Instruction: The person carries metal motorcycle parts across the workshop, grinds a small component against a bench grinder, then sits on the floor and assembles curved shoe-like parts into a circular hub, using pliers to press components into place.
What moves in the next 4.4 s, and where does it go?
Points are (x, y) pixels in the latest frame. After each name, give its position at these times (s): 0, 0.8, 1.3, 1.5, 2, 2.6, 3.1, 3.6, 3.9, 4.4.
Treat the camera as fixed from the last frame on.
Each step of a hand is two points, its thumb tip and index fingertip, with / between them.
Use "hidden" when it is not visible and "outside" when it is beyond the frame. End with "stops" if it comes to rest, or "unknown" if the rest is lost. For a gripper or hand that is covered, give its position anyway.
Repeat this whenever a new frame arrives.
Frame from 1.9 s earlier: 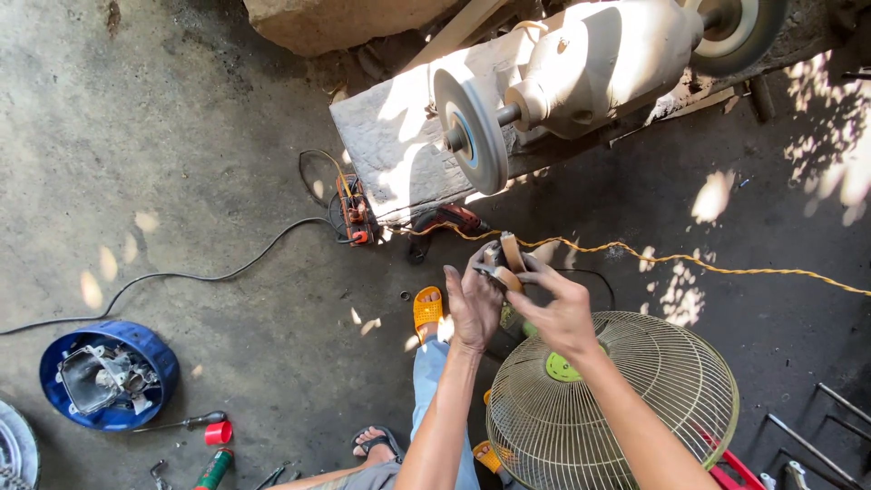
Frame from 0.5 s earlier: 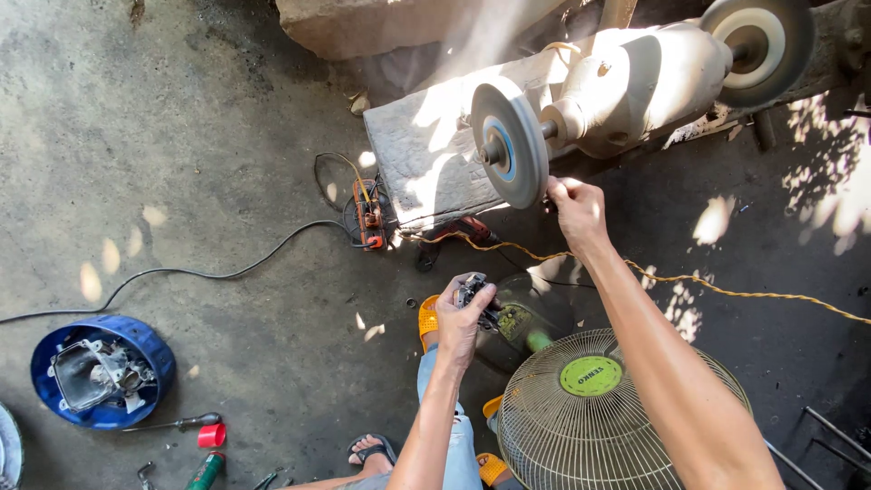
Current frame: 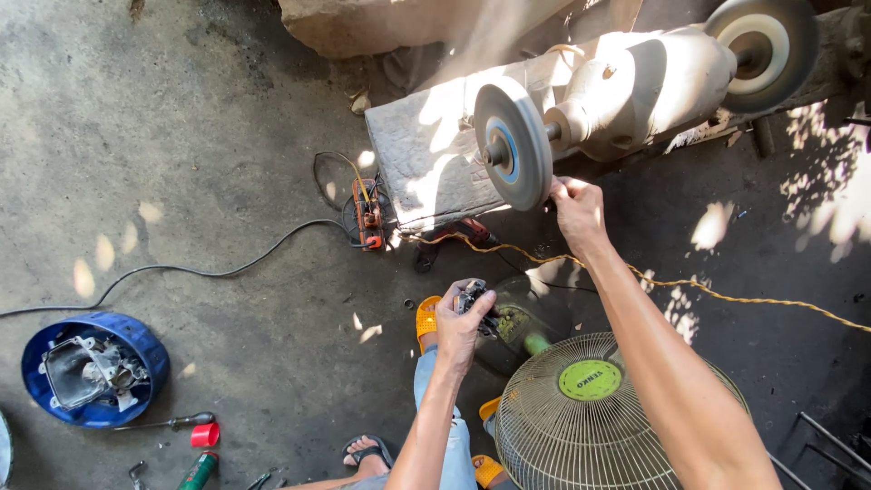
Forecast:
curved metal clutch shoe: (554, 193) (556, 191) (560, 233) (555, 197) (552, 294) (557, 296) (545, 199) (552, 203) (557, 208) (558, 197)
curved metal clutch shoe: (480, 310) (482, 314) (493, 315) (486, 316) (542, 306) (527, 305) (495, 306) (493, 304) (496, 304) (485, 305)
curved metal clutch shoe: (470, 294) (468, 297) (481, 302) (476, 306) (543, 296) (515, 283) (479, 290) (476, 287) (478, 286) (467, 289)
left hand: (494, 295)/(483, 284) (492, 297)/(481, 285) (517, 305)/(495, 283) (509, 307)/(492, 298) (561, 303)/(547, 286) (544, 282)/(528, 279) (497, 284)/(485, 283) (497, 280)/(486, 278) (498, 281)/(488, 278) (485, 281)/(475, 279)
right hand: (542, 180)/(537, 192) (549, 173)/(545, 192) (572, 218)/(562, 232) (554, 188)/(552, 198) (557, 277)/(554, 274) (569, 291)/(562, 292) (530, 188)/(530, 186) (541, 186)/(541, 185) (551, 194)/(548, 191) (553, 183)/(549, 181)

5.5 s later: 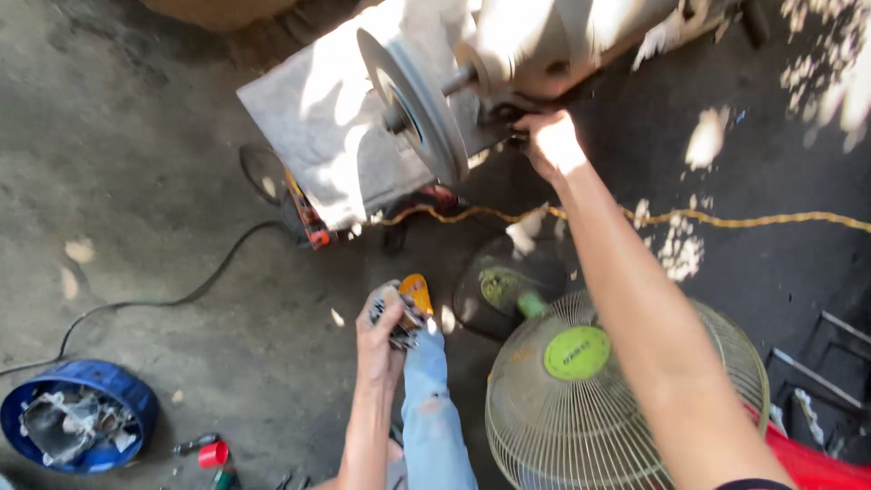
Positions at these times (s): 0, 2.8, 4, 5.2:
curved metal clutch shoe: (406, 324) outside outside outside
curved metal clutch shoe: (384, 308) outside outside outside
left hand: (399, 303)/(395, 284) outside outside outside
right hand: (516, 123)/(517, 119) outside outside outside

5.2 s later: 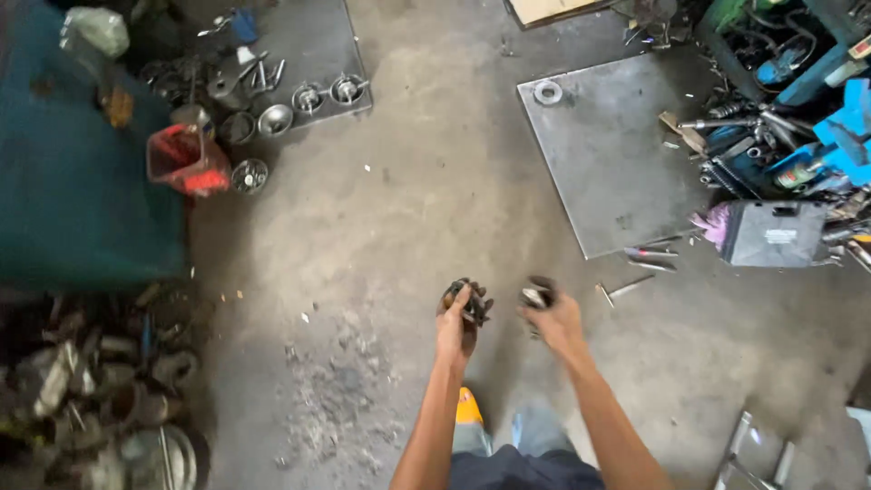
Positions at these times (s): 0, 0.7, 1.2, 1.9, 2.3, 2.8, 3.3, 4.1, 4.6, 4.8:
curved metal clutch shoe: (538, 294) outside outside outside outside outside outside outside outside outside
curved metal clutch shoe: (475, 308) (442, 40) outside hidden hidden hidden outside outside outside outside
curved metal clutch shoe: (461, 294) (437, 32) outside outside outside outside outside outside outside outside
left hand: (469, 287)/(466, 287) (429, 16)/(441, 28) outside outside outside outside outside outside outside outside
right hand: (519, 313)/(533, 286) outside outside outside outside outside outside outside outside outside

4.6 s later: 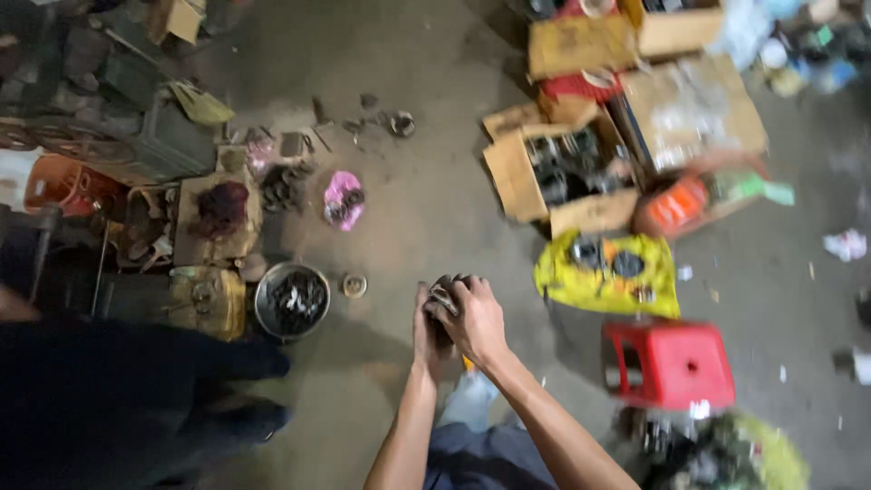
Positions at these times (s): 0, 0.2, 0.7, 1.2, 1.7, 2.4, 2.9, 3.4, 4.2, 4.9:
curved metal clutch shoe: (446, 297) (487, 190) outside outside outside outside (322, 37) (345, 89) (335, 127) (353, 95)
curved metal clutch shoe: (429, 312) (425, 214) (369, 32) outside outside outside (324, 24) (352, 57) (390, 101) (390, 101)
curved metal clutch shoe: (437, 302) (421, 208) (366, 37) outside outside outside (328, 27) (360, 62) (404, 111) (404, 111)
left hand: (425, 278)/(446, 276) (415, 184)/(422, 186) (355, 27)/(363, 37) outside outside outside (321, 24)/(325, 31) (396, 107)/(397, 110) (375, 76)/(377, 82) (358, 82)/(357, 84)
right hand: (436, 306)/(453, 296) (467, 183)/(475, 181) outside outside outside outside (320, 23)/(322, 31) (340, 82)/(341, 89) (337, 121)/(332, 126) (348, 96)/(350, 99)

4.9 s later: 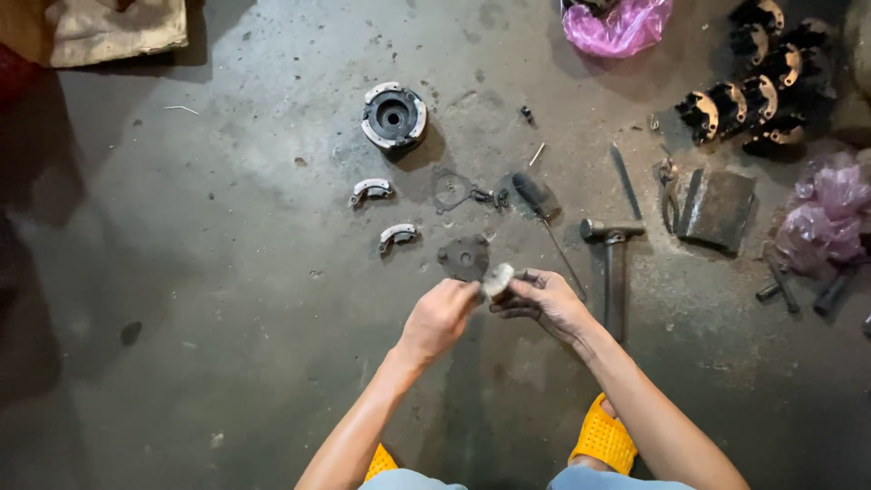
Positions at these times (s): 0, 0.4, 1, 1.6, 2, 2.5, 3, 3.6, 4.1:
curved metal clutch shoe: (498, 282) (472, 283) (475, 285) (475, 286) (476, 286) hidden hidden (411, 246) (411, 246)
curved metal clutch shoe: (397, 235) (397, 235) (397, 235) (397, 235) (400, 232) (446, 270) (484, 295) (479, 298) (474, 300)
curved metal clutch shoe: (370, 189) (370, 189) (370, 189) (370, 189) (370, 189) (370, 189) (370, 189) (370, 189) (411, 206)
left hand: (470, 296)/(477, 287) (447, 279)/(455, 296) (465, 294)/(470, 282) (433, 262)/(433, 248) (396, 246)/(380, 247) (454, 272)/(451, 266) (487, 307)/(468, 287) (375, 213)/(353, 197) (411, 222)/(409, 235)
right hand: (513, 282)/(507, 283) (508, 272)/(505, 268) (494, 258)/(504, 247) (482, 276)/(487, 269) (481, 275)/(480, 268) (464, 279)/(460, 258) (473, 246)/(476, 239) (470, 293)/(475, 286) (460, 237)/(461, 228)

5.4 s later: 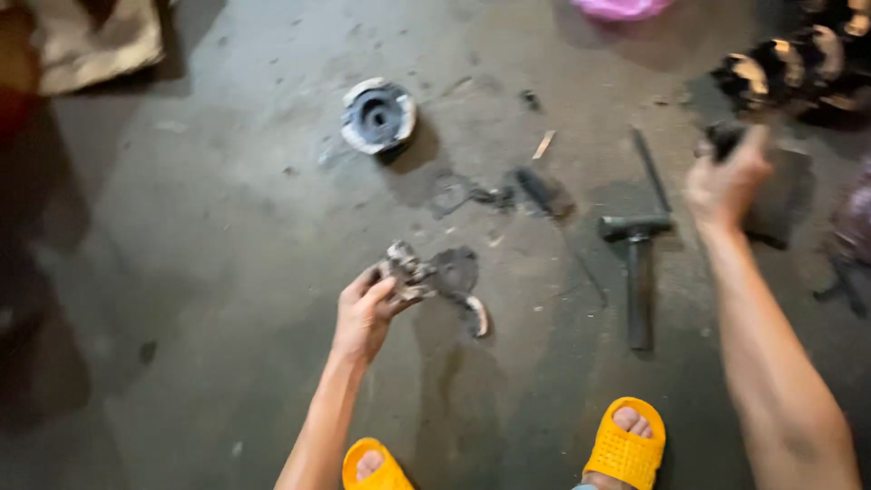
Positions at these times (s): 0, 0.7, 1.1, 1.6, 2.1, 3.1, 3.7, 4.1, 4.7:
curved metal clutch shoe: (400, 269) (417, 300) (442, 317) (445, 333) (453, 339) (450, 338) (453, 327) (450, 325) (423, 296)
dark metal pliers: (721, 144) (464, 276) (468, 321) (519, 290) (505, 291) (492, 315) (476, 322) (515, 286) (457, 303)
left hand: (393, 278)/(391, 263) (426, 303)/(429, 278) (445, 317)/(449, 292) (454, 334)/(460, 312) (465, 340)/(470, 316) (461, 336)/(465, 319) (459, 331)/(462, 315) (450, 319)/(455, 303) (421, 296)/(423, 273)
right hand: (701, 148)/(725, 133) (467, 283)/(463, 284) (471, 312)/(481, 323) (510, 317)/(506, 332) (508, 300)/(511, 312) (492, 319)/(493, 320) (486, 316)/(499, 330) (507, 292)/(507, 296) (459, 304)/(464, 301)

